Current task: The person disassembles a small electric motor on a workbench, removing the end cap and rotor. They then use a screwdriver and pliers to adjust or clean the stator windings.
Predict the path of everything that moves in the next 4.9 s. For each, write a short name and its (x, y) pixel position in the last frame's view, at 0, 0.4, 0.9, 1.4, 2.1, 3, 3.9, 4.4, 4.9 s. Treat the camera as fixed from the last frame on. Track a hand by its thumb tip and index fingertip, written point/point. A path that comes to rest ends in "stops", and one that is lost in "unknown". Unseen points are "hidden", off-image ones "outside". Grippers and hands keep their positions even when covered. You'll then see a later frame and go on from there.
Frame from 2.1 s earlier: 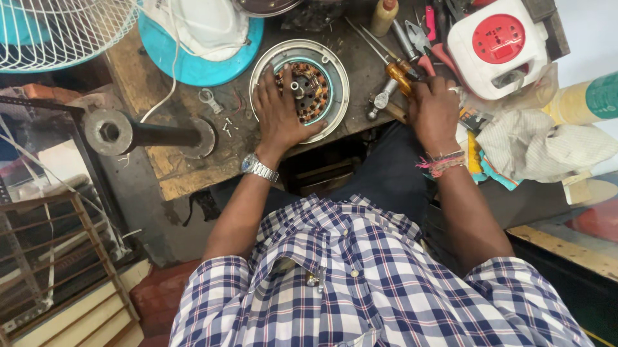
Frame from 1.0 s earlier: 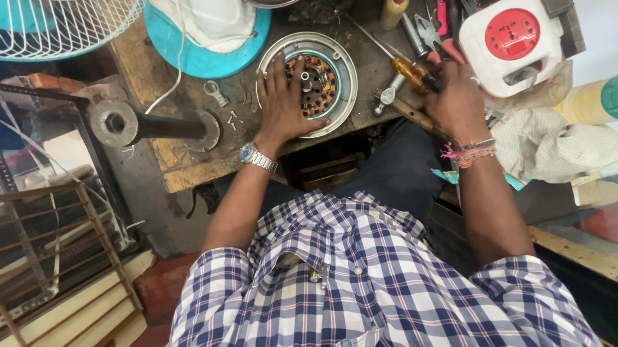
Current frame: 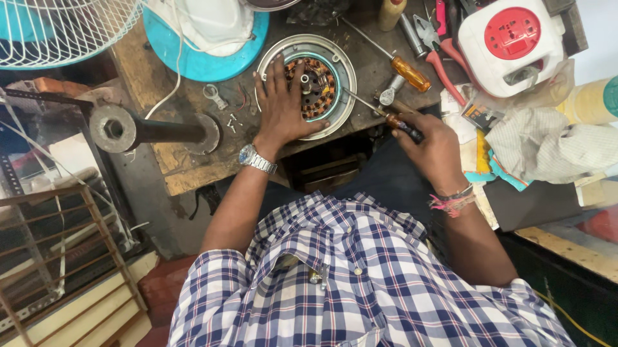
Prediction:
dark-handled screwdriver: (383, 114) (380, 115) (380, 112) (379, 116) (378, 125) (387, 119) (375, 136) (370, 134) (370, 132)
left hand: (326, 126)/(299, 61) (327, 126)/(298, 60) (326, 126)/(299, 60) (327, 124)/(295, 60) (327, 125)/(299, 58) (322, 123)/(289, 61) (320, 132)/(293, 63) (320, 133)/(296, 63) (317, 131)/(286, 62)
right hand: (398, 135)/(403, 117) (395, 138)/(398, 120) (393, 136)/(393, 115) (395, 131)/(392, 121) (392, 145)/(395, 125) (394, 146)/(404, 127) (384, 158)/(392, 139) (381, 153)/(387, 139) (383, 149)/(381, 138)

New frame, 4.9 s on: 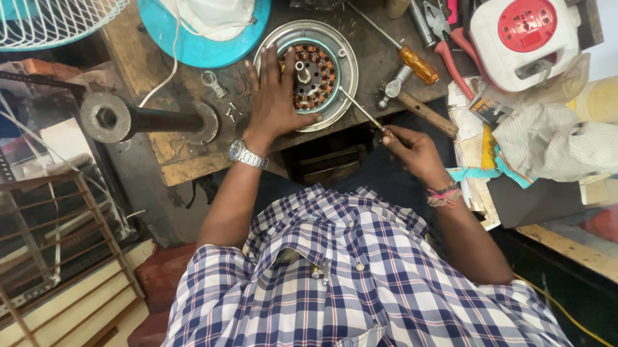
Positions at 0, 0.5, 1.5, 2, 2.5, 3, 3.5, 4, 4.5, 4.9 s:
dark-handled screwdriver: (375, 122) (376, 132) (374, 125) (381, 125) (371, 133) (372, 133) (376, 128) (371, 140) (367, 143) (376, 129)
left hand: (320, 120)/(290, 48) (311, 119)/(283, 49) (322, 122)/(291, 52) (324, 122)/(300, 49) (319, 118)/(289, 45) (325, 117)/(287, 51) (320, 122)/(291, 50) (322, 119)/(287, 54) (336, 113)/(301, 44) (334, 117)/(302, 44)
right hand: (387, 140)/(386, 129) (386, 151)/(392, 135) (381, 143)/(388, 131) (392, 137)/(391, 131) (383, 149)/(383, 141) (382, 144)/(382, 141) (384, 139)/(385, 140) (378, 156)/(380, 142) (375, 160)/(378, 146) (383, 145)/(388, 133)

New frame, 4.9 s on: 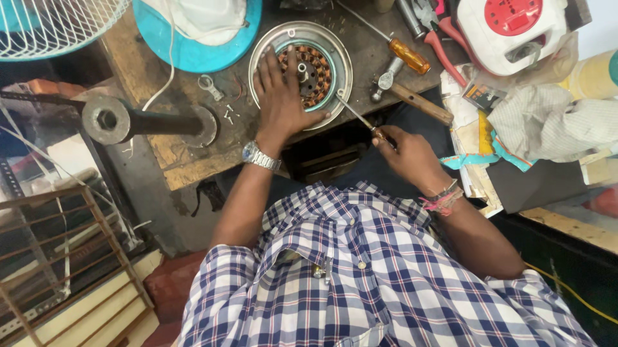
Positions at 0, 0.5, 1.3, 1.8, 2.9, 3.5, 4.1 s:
left hand: (326, 116)/(290, 44) (324, 113)/(292, 46) (327, 108)/(287, 40) (323, 115)/(288, 46) (308, 116)/(277, 52) (314, 118)/(289, 45) (314, 113)/(280, 44)
right hand: (376, 140)/(380, 129) (384, 138)/(367, 144) (380, 134)/(386, 122) (380, 132)/(372, 130) (377, 146)/(382, 133) stops

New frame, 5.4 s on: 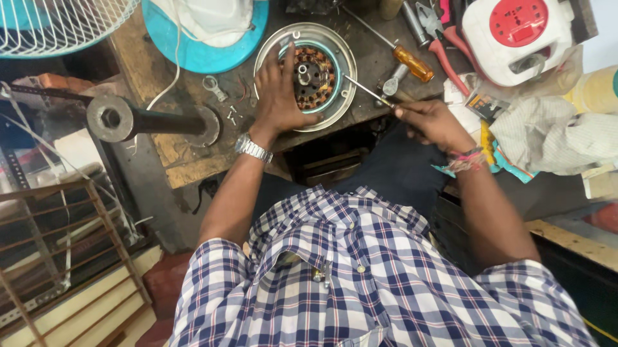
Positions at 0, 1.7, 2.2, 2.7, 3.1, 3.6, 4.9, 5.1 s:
dark-handled screwdriver: (382, 100) (390, 136) (393, 134) (441, 61) (409, 52) stops
blue and silver rotor ring: (306, 76) hidden outside hidden hidden hidden hidden hidden
round metal motor end cap: (305, 77) (319, 78) (319, 78) (307, 84) (299, 83) (304, 72) (308, 82) (308, 82)
right hand: (398, 111)/(394, 110) (389, 161)/(396, 146) (391, 159)/(399, 144) (433, 95)/(447, 66) (371, 161)/(370, 150) (359, 165)/(358, 159) (361, 162)/(358, 157) (360, 160)/(358, 155)

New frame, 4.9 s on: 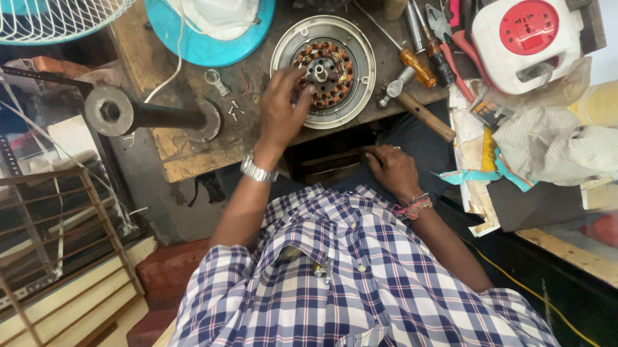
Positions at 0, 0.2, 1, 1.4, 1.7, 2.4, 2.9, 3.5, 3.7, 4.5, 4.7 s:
left hand: (310, 87)/(303, 70) (318, 73)/(318, 53) (323, 85)/(309, 56) (323, 107)/(307, 64) (327, 105)/(307, 57) (331, 109)/(326, 88) (332, 107)/(334, 88) (331, 106)/(334, 92) (330, 106)/(334, 93) (314, 106)/(295, 83) (309, 107)/(301, 92)

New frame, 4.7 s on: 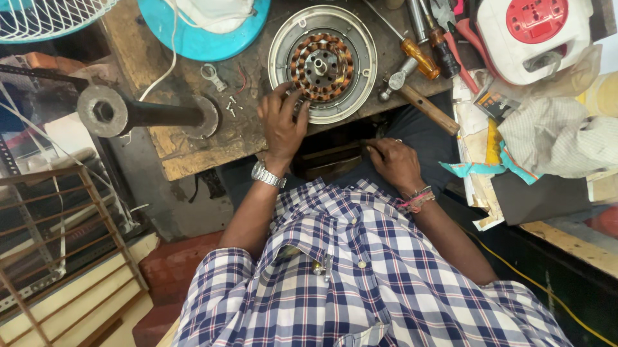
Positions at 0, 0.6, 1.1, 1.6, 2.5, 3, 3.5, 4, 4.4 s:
left hand: (307, 104)/(299, 89) (333, 101)/(292, 57) (338, 101)/(295, 52) (339, 99)/(302, 49) (323, 86)/(284, 46) (335, 100)/(295, 50) (336, 97)/(302, 45) (344, 93)/(306, 43) (329, 102)/(304, 38)

